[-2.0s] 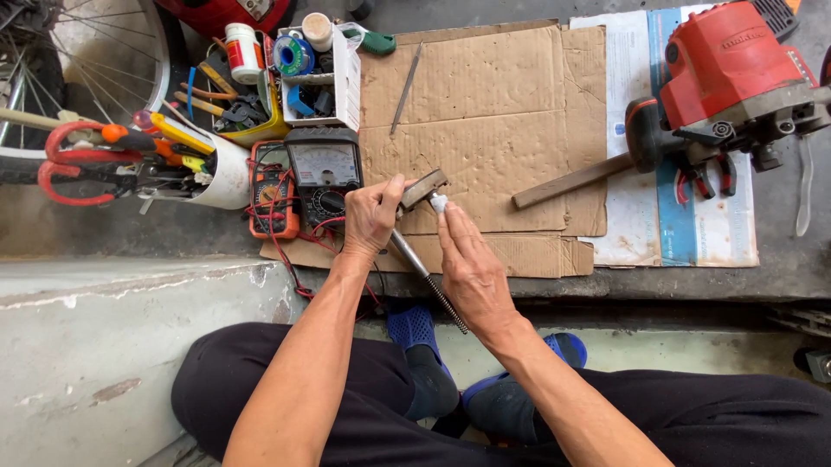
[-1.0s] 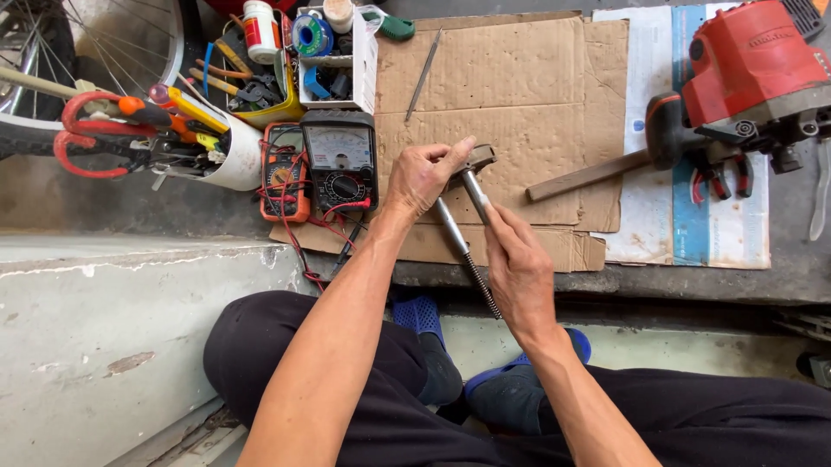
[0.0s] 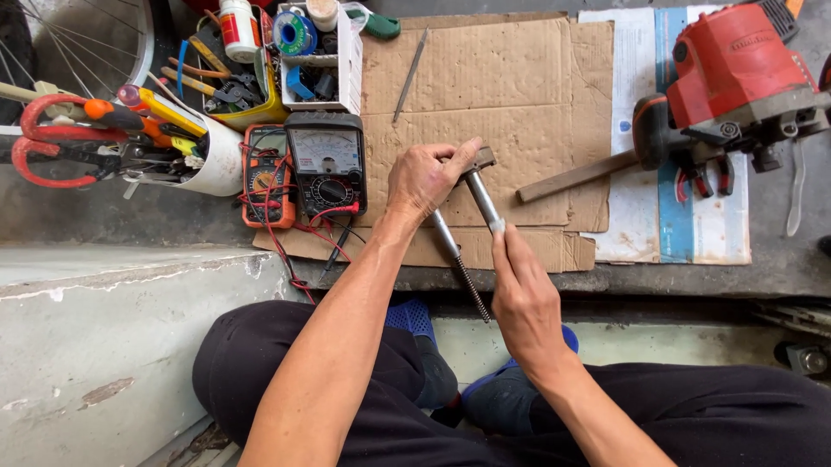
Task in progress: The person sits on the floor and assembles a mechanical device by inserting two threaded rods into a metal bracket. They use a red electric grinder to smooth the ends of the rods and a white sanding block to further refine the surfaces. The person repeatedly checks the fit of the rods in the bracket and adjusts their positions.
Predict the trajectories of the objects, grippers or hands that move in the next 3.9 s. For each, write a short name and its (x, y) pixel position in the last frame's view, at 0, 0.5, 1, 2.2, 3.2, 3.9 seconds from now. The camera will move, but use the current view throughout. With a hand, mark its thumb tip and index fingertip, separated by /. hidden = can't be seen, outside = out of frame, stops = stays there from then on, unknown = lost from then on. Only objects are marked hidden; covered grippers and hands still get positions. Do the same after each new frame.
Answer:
metal bracket with two spring-tipped rods: (470, 184) (469, 181) (465, 181) (468, 184) (453, 181) (451, 186)
gray-white sandpaper strip: (497, 227) (479, 189) (487, 217) (488, 265) (460, 231) (478, 229)
left hand: (482, 146)/(471, 167) (478, 144)/(468, 166) (474, 143)/(465, 166) (476, 146)/(465, 169) (456, 146)/(447, 173) (455, 156)/(450, 174)
right hand: (504, 259)/(493, 229) (481, 197)/(487, 181) (483, 216)/(489, 198) (482, 222)/(492, 209) (455, 191)/(459, 185) (467, 188)/(455, 198)

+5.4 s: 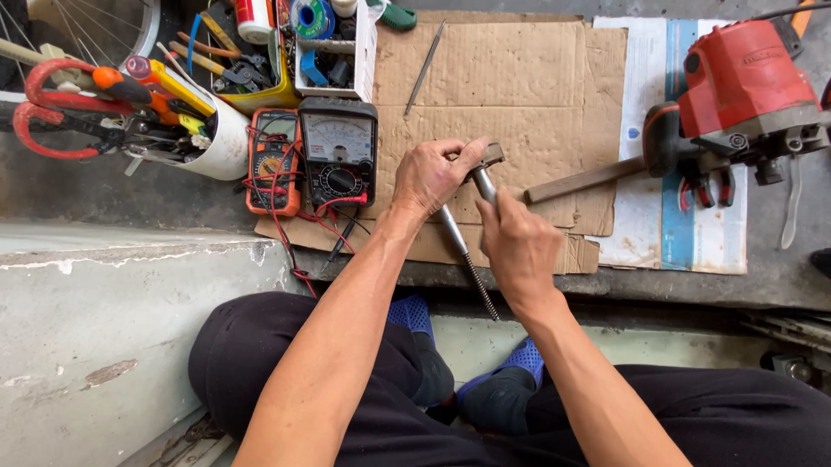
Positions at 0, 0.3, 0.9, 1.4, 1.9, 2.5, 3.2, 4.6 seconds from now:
metal bracket with two spring-tipped rods: (476, 180) (479, 179) (476, 179) (481, 177) (486, 175) (489, 176) (478, 182) (501, 182)
gray-white sandpaper strip: (491, 201) (501, 240) (481, 221) (492, 223) (509, 244) (487, 229) (472, 229) (477, 241)
left hand: (488, 142)/(477, 163) (489, 144)/(477, 165) (487, 145)/(477, 165) (491, 141)/(477, 161) (498, 140)/(482, 162) (497, 141)/(483, 166) (492, 150)/(479, 170) (518, 156)/(501, 143)
right hand: (482, 202)/(501, 191) (490, 220)/(499, 210) (485, 184)/(483, 203) (485, 199)/(506, 199) (498, 216)/(519, 213) (495, 198)/(499, 204) (484, 191)/(483, 206) (463, 238)/(481, 233)

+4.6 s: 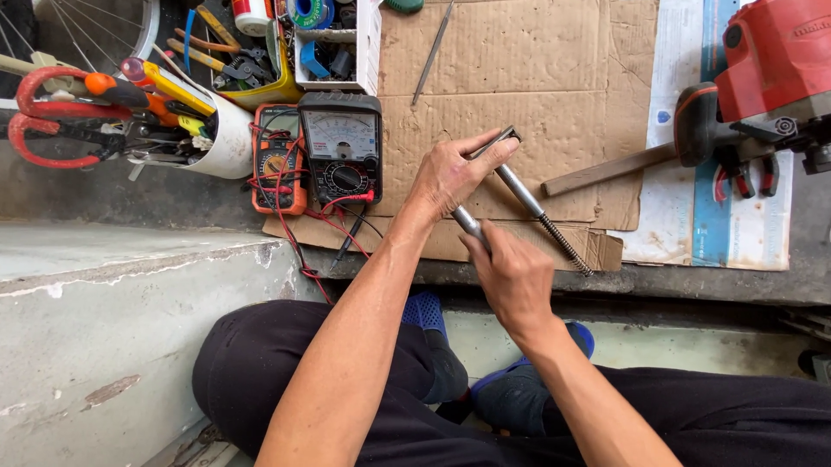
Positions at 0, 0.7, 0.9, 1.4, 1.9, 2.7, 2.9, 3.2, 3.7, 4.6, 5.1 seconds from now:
metal bracket with two spring-tipped rods: (503, 175) (507, 173) (509, 173) (509, 174) (504, 172) (507, 168) (503, 167) (499, 159) (485, 170) (518, 122) (542, 137)
gray-white sandpaper strip: (478, 236) (483, 285) (464, 248) (464, 263) (481, 288) (566, 224) (574, 206) (574, 223) (586, 246) (604, 151) (553, 175)
left hand: (520, 148)/(504, 134) (520, 152)/(505, 134) (521, 151)/(507, 134) (516, 150)/(503, 134) (511, 155)/(497, 137) (539, 125)/(519, 126) (535, 129)/(517, 128) (531, 119)/(511, 123) (518, 98)/(495, 141) (509, 106)/(480, 144) (555, 123)/(517, 140)
right hand: (463, 234)/(482, 228) (483, 252)/(484, 255) (462, 236)/(474, 233) (468, 231)/(472, 238) (474, 250)/(483, 267) (583, 192)/(588, 178) (603, 181)/(583, 161) (601, 192)/(575, 170) (592, 214)/(563, 210) (612, 158)/(584, 176) (558, 184)/(549, 178)

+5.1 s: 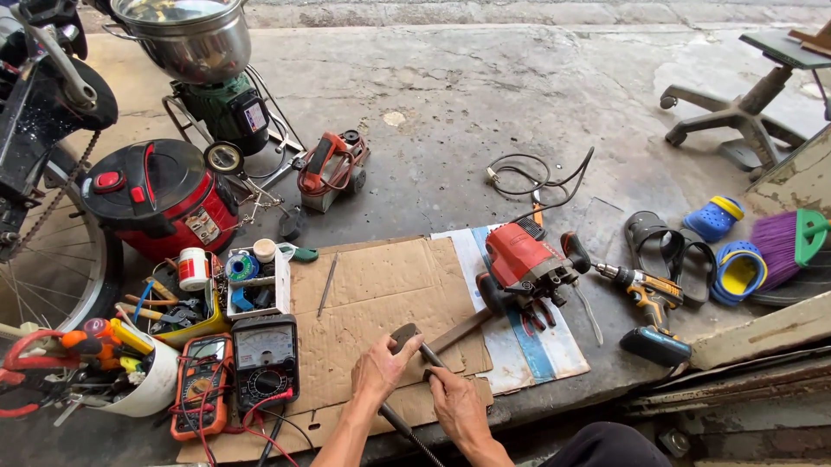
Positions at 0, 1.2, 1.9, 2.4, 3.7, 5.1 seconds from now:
metal bracket with two spring-tipped rods: (415, 349) (418, 330) (422, 334) (418, 330) (385, 349) (385, 342)
gray-white sandpaper strip: (430, 374) hidden (394, 430) (376, 420) (410, 434) hidden
left hand: (420, 337)/(400, 354) (414, 325)/(392, 353) (421, 320)/(397, 348) (412, 321)/(401, 344) (382, 340)/(367, 338) (381, 331)/(367, 360)
right hand: (434, 379)/(428, 377) (413, 401)/(410, 399) (398, 411)/(392, 406) (387, 404)/(388, 413) (403, 440)/(404, 425) (373, 420)/(376, 401)

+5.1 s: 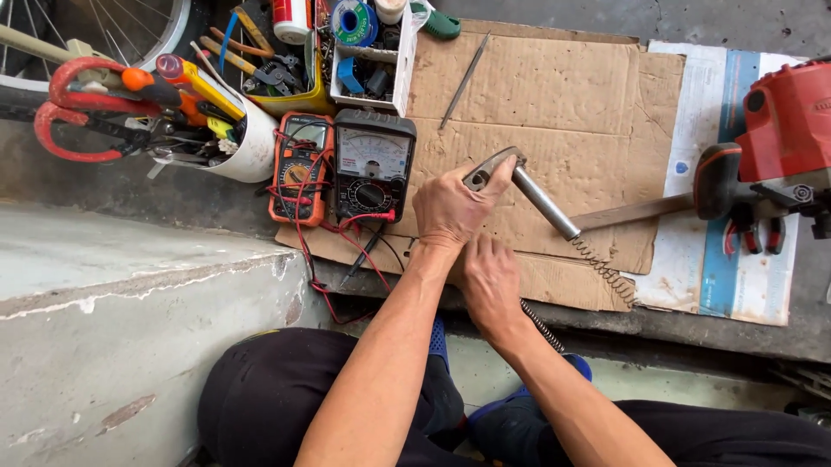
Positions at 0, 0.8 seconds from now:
metal bracket with two spring-tipped rods: (513, 182) (531, 186)
left hand: (514, 165)/(481, 196) (552, 180)/(501, 153)
right hand: (467, 253)/(475, 235) (508, 271)/(508, 258)

